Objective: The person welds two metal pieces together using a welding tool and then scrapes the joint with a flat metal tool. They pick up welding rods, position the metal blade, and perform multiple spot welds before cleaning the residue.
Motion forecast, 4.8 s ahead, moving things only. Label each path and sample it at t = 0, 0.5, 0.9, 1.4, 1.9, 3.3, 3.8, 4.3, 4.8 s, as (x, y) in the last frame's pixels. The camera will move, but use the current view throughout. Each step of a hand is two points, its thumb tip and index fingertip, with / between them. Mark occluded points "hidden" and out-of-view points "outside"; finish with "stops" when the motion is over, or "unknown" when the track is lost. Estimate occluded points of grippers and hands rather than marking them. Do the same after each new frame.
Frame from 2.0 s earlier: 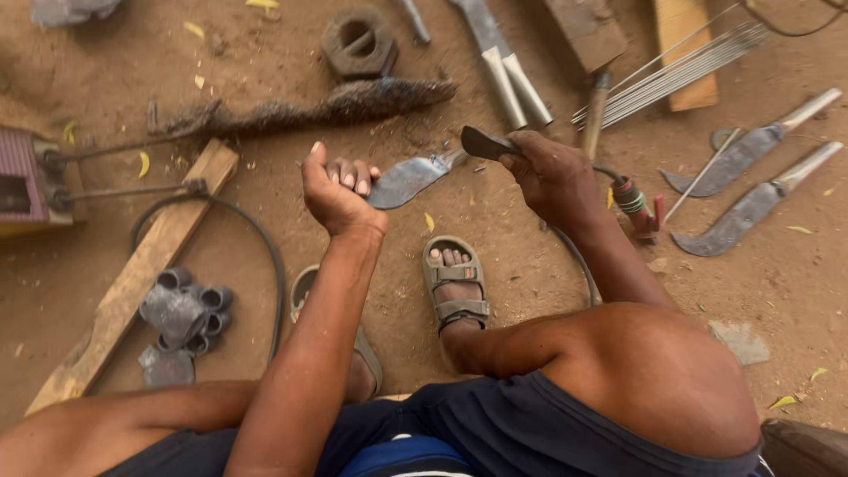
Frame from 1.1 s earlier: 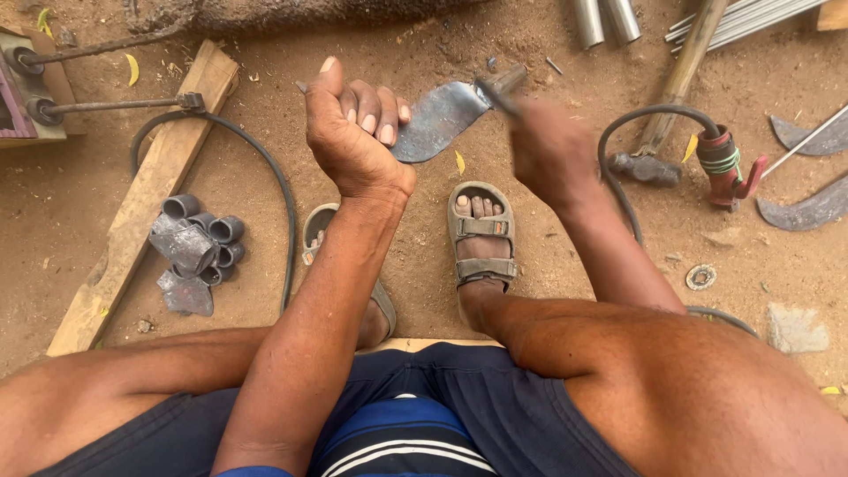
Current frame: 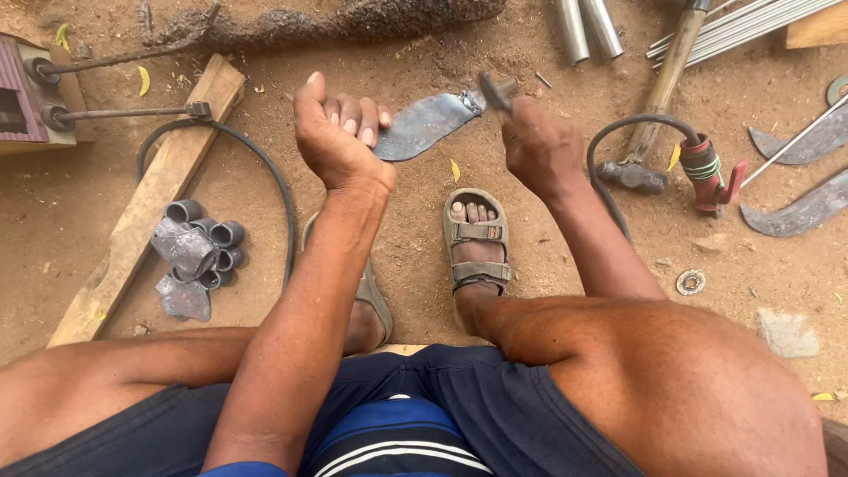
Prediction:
curved metal blade with short pipe handle: (424, 125) (428, 125) (449, 137) (445, 128) (446, 129) (446, 130) (421, 136) stops
flat dark metal scraper piece: (496, 93) (528, 91) (493, 95) (524, 54) (539, 72) (529, 46) (525, 85) (479, 109) (505, 82)
left hand: (312, 76)/(328, 116) (319, 75)/(333, 120) (372, 103)/(378, 151) (368, 99)/(372, 151) (392, 119)/(383, 173) (392, 111)/(384, 156) (307, 88)/(326, 143) stops
right hand: (502, 113)/(515, 120) (541, 109)/(548, 113) (516, 113)/(520, 113) (521, 97)/(535, 99) (555, 97)/(557, 108) (532, 95)/(539, 102) (533, 107)/(540, 115) (497, 126)/(507, 137) (512, 106)/(522, 110)

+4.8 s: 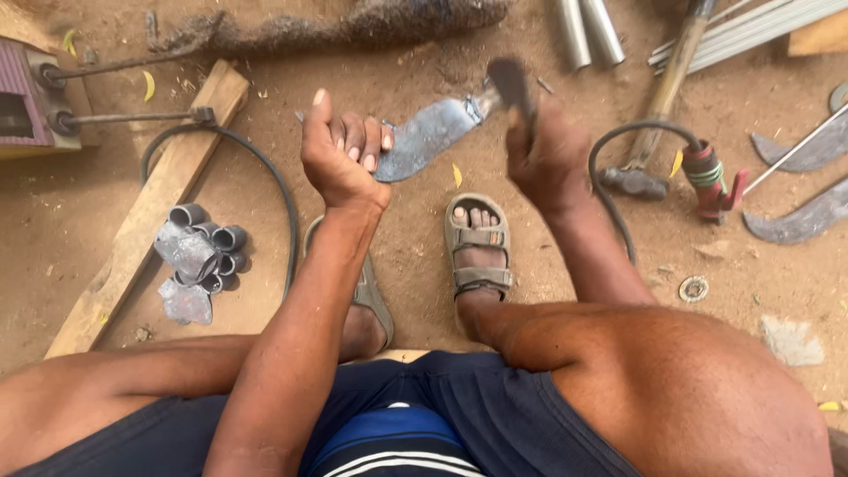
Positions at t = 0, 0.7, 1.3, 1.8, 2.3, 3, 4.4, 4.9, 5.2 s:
curved metal blade with short pipe handle: (427, 135) (432, 126) (417, 132) (422, 126) (424, 124) (412, 132) (440, 126) (429, 143) (372, 64)
flat dark metal scraper piece: (513, 87) (501, 88) (511, 96) (516, 76) (510, 69) (551, 277) stops
red electrode holder with welding rod: (708, 182) (708, 182) (708, 182) (708, 182) (708, 182) (708, 182) (814, 185) (818, 154) (771, 178)
left hand: (319, 89)/(334, 141) (313, 82)/(331, 135) (294, 93)/(309, 142) (302, 97)/(318, 146) (302, 94)/(317, 145) (287, 87)/(300, 146) (298, 76)/(359, 79) (313, 57)/(375, 112) outside/(288, 45)
right hand: (519, 111)/(529, 115) (519, 111)/(524, 118) (519, 110)/(523, 124) (502, 124)/(511, 120) (499, 112)/(509, 120) (628, 236)/(621, 234) (822, 169)/(834, 154) (832, 105)/(818, 109) (759, 138)/(736, 144)

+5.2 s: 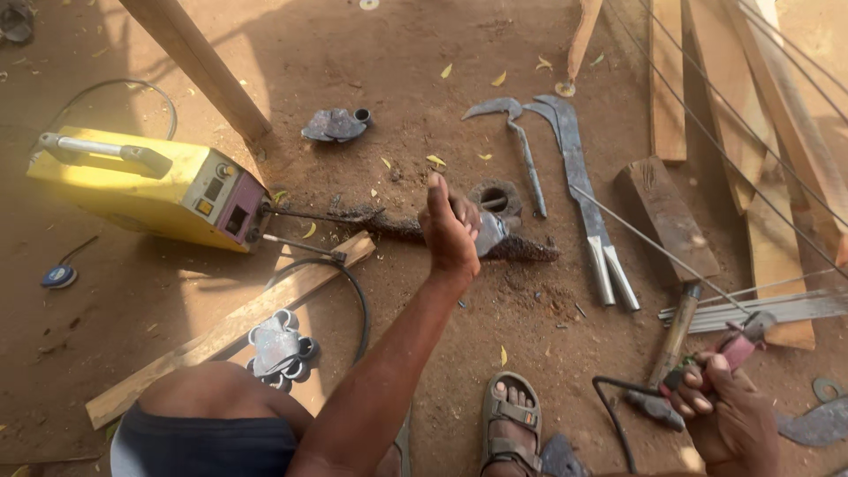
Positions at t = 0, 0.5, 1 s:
curved metal blade with short pipe handle: (489, 233) (458, 233) (447, 243)
red electrode holder with welding rod: (716, 360) (671, 309) (621, 289)
left hand: (430, 178)/(452, 216) (372, 196)/(400, 228) (371, 211)/(384, 246)
right hand: (721, 358)/(706, 360) (653, 341)/(643, 355) (607, 338)/(614, 355)

